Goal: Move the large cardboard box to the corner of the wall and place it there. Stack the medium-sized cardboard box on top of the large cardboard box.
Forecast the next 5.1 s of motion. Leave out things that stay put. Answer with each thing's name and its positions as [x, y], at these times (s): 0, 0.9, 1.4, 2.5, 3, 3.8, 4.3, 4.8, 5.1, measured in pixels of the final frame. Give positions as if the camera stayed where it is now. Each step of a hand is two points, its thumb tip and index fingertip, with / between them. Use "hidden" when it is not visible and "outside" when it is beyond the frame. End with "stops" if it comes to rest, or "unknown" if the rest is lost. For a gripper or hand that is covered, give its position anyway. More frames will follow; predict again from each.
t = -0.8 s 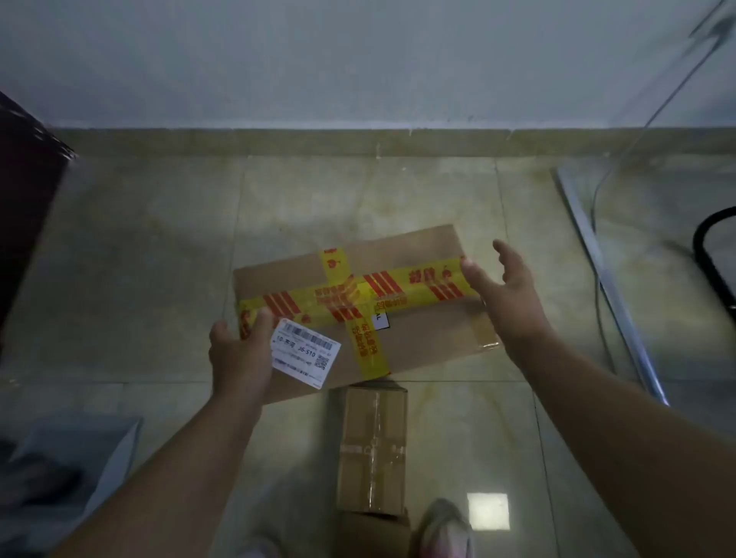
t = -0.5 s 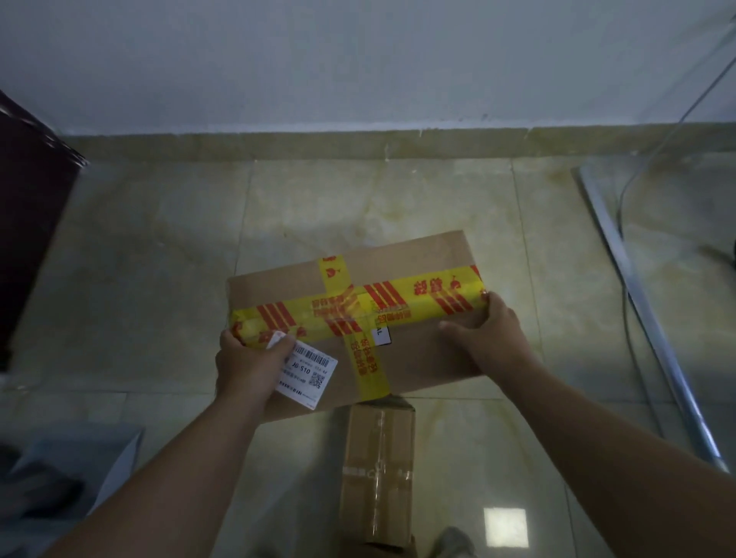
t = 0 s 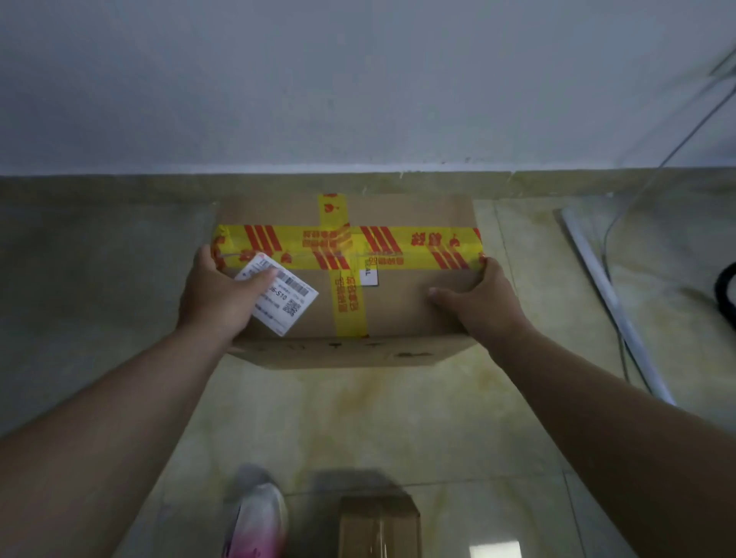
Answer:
large cardboard box with yellow tape: [348, 280] [339, 173] [336, 214] stops
medium cardboard box with clear tape: [379, 529] [379, 529] [379, 529] [379, 529] [374, 538] [361, 322] [340, 114] [348, 121] [347, 117]
left hand: [279, 267]/[235, 253] [276, 120]/[237, 123] [248, 99]/[216, 104] outside/[285, 549] outside [337, 377]/[317, 350] [303, 47]/[290, 45] [322, 50]/[328, 25] [319, 42]/[328, 12]
right hand: [424, 291]/[468, 266] [397, 155]/[437, 144] [406, 134]/[452, 111] outside/[431, 518] outside [419, 390]/[415, 363] [332, 57]/[342, 66] [323, 40]/[329, 75] [326, 45]/[324, 75]

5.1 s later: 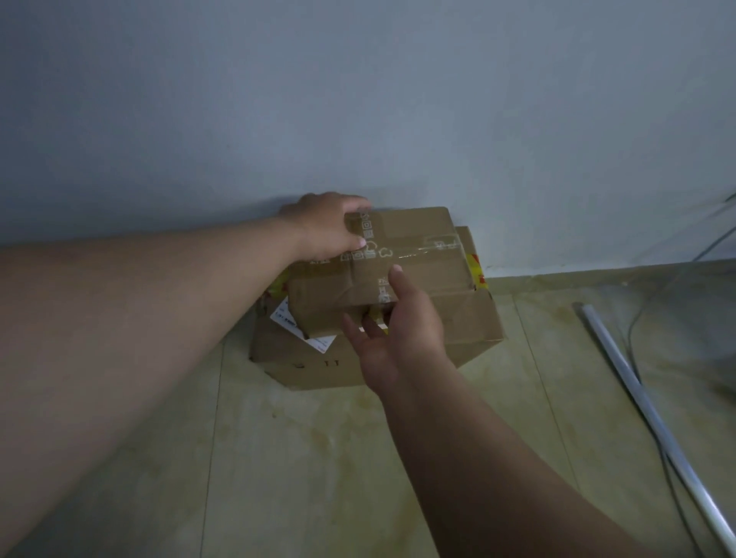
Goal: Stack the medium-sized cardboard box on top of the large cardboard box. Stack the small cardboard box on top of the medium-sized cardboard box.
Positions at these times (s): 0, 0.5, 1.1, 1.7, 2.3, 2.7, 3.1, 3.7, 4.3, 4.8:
medium cardboard box with clear tape: [379, 267] [375, 298] stops
small plain cardboard box: outside outside outside outside outside outside outside [383, 282] [386, 219] [382, 207]
left hand: [365, 238]/[369, 198] [314, 359]/[311, 328] outside outside outside outside outside [360, 277]/[324, 268] [372, 150]/[385, 136] [318, 177]/[293, 177]
right hand: [383, 269]/[376, 282] [421, 381]/[440, 358] outside outside outside outside outside [434, 320]/[454, 269] [402, 204]/[403, 236] [449, 203]/[474, 195]

